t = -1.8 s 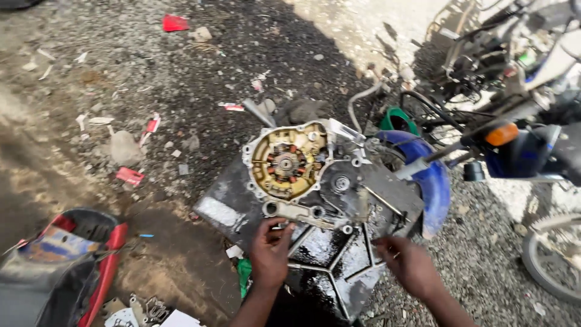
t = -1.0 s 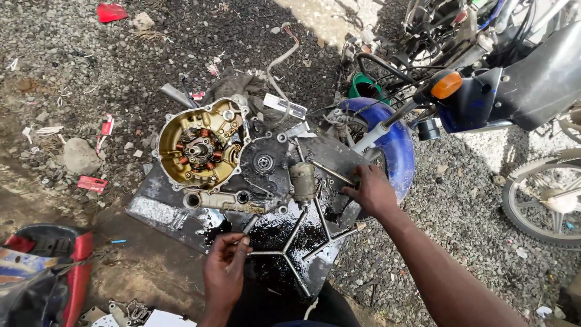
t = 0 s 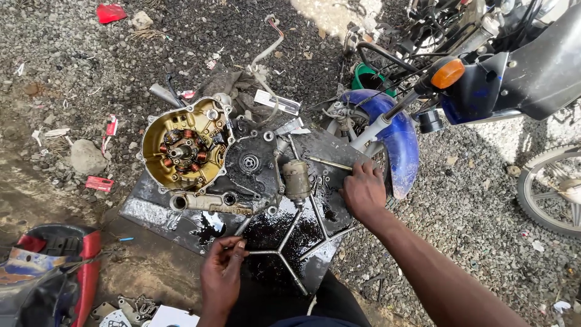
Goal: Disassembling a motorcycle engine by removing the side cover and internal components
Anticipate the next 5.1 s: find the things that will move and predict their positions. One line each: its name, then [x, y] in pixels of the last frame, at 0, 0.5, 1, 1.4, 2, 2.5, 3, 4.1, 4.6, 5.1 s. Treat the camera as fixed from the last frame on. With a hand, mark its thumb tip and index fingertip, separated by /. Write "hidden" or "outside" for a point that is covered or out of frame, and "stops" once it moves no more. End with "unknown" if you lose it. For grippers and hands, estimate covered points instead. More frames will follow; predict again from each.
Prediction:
left hand: [241, 249]/[241, 243] [242, 249]/[243, 243] [241, 252]/[242, 246] [276, 266]/[277, 249] [156, 224]/[152, 215] [157, 207]/[153, 200] [154, 206]/[152, 197] [162, 207]/[160, 194] [163, 205]/[162, 195] [168, 206]/[164, 199]
right hand: [344, 191]/[354, 196] [324, 192]/[320, 192] [323, 193]/[313, 195] [295, 251]/[294, 249] [258, 264]/[256, 260] [234, 277]/[234, 272] [230, 283]/[230, 281] [217, 269]/[216, 258] [291, 168]/[278, 154] [242, 107]/[235, 98]

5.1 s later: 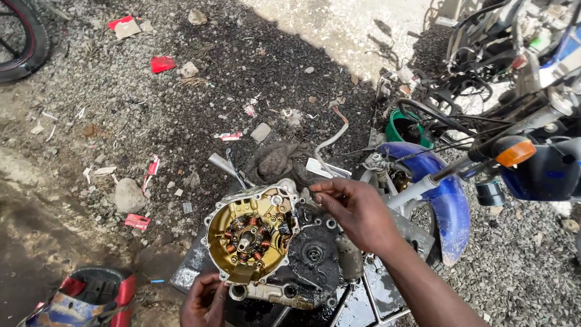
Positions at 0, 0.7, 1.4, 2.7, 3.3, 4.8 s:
left hand: [227, 286]/[223, 277] [230, 285]/[227, 276] [228, 281]/[223, 275] [237, 320]/[229, 293] outside outside
right hand: [320, 202]/[312, 192] [314, 206]/[304, 196] [307, 201]/[309, 206] [418, 325]/[407, 319] [380, 276]/[374, 258] outside

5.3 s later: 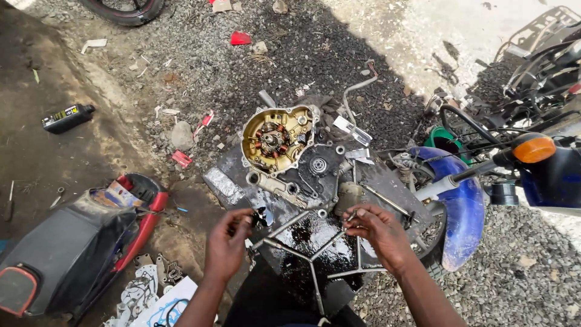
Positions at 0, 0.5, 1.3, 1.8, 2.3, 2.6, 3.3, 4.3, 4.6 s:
motorcycle engine crankcase with exposed stator: [290, 156] [290, 156] [289, 158] [291, 164] [299, 173] [307, 174] [320, 178] [299, 180] [294, 177]
left hand: [246, 220]/[250, 211] [203, 106]/[240, 110] [222, 94]/[262, 104] [217, 98]/[259, 105] [208, 116]/[254, 113] [207, 123]/[254, 117] [209, 117]/[262, 110] [207, 120]/[258, 119] [209, 116]/[259, 119]
right hand: [361, 212]/[350, 212] [366, 159]/[358, 157] [354, 139]/[352, 133] [354, 143]/[351, 139] [361, 152]/[361, 149] [367, 153]/[366, 154] [379, 169]/[383, 167] [361, 158]/[361, 156] [362, 158]/[359, 156]

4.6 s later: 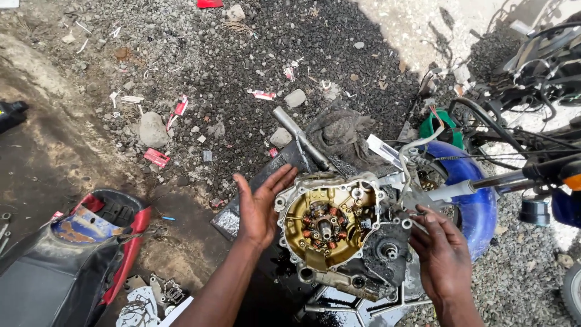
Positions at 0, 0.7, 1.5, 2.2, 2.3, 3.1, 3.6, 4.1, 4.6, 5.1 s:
long T-handle socket wrench: [403, 291] [403, 291] [403, 291] [424, 283] [426, 287] [436, 272] [440, 296] outside outside outside
left hand: [233, 178]/[290, 164] [304, 173]/[307, 175] [305, 171]/[305, 174] [252, 241]/[258, 235] [256, 262]/[261, 254] [454, 324]/[431, 279] [456, 315]/[429, 272] [427, 305]/[429, 271] outside/[454, 324] outside
right hand: [428, 218]/[420, 210] [427, 250]/[423, 245] [383, 281]/[383, 277] [407, 293]/[420, 278] [407, 291]/[420, 278] [411, 301]/[408, 290] [421, 314]/[415, 308] outside outside outside

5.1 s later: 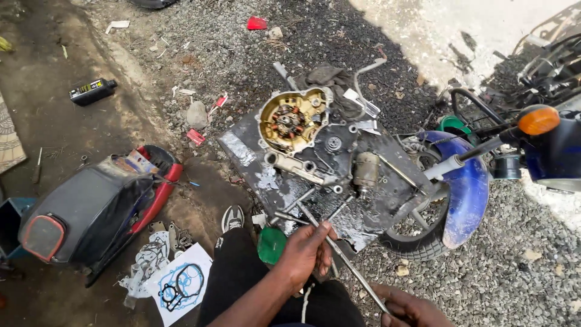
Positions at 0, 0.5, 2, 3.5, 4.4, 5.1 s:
long T-handle socket wrench: [350, 266] [291, 242] [189, 164] [206, 168] [211, 167] [211, 144]
left hand: [327, 223]/[337, 241] [283, 190]/[283, 205] [208, 153]/[196, 153] [202, 184]/[233, 169] [212, 177]/[226, 165] [243, 153]/[235, 159]
right hand: [381, 314]/[367, 290] [283, 305]/[307, 270] [166, 184]/[180, 204] [146, 172]/[181, 181] [185, 183]/[198, 199] [149, 143]/[171, 143]

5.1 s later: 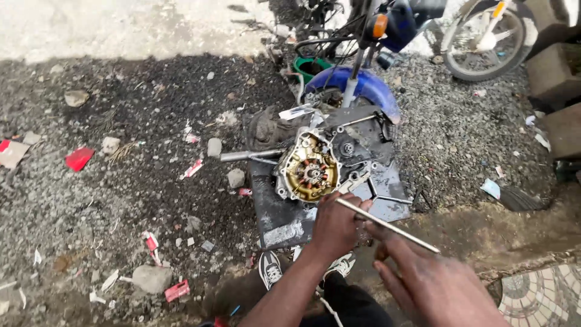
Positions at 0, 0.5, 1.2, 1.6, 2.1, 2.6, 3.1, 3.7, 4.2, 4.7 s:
long T-handle socket wrench: [372, 225] [372, 245] [336, 246] [344, 246] [344, 222] [352, 226] [348, 222] stops
left hand: [368, 208]/[361, 219] [358, 221]/[354, 235] [344, 216]/[335, 218] [315, 213]/[307, 154] [324, 203]/[300, 148] [299, 191]/[300, 150] [296, 191]/[299, 150] [299, 192]/[300, 150] [291, 190]/[298, 148] [298, 195]/[302, 149]
right hand: [379, 270]/[382, 253] [376, 230]/[403, 265] [350, 227]/[353, 220] [353, 232]/[353, 230] [351, 230]/[352, 215] [368, 220]/[364, 225] [368, 231]/[365, 232] [389, 229]/[380, 234] [366, 228]/[358, 224] [347, 225]/[350, 218]

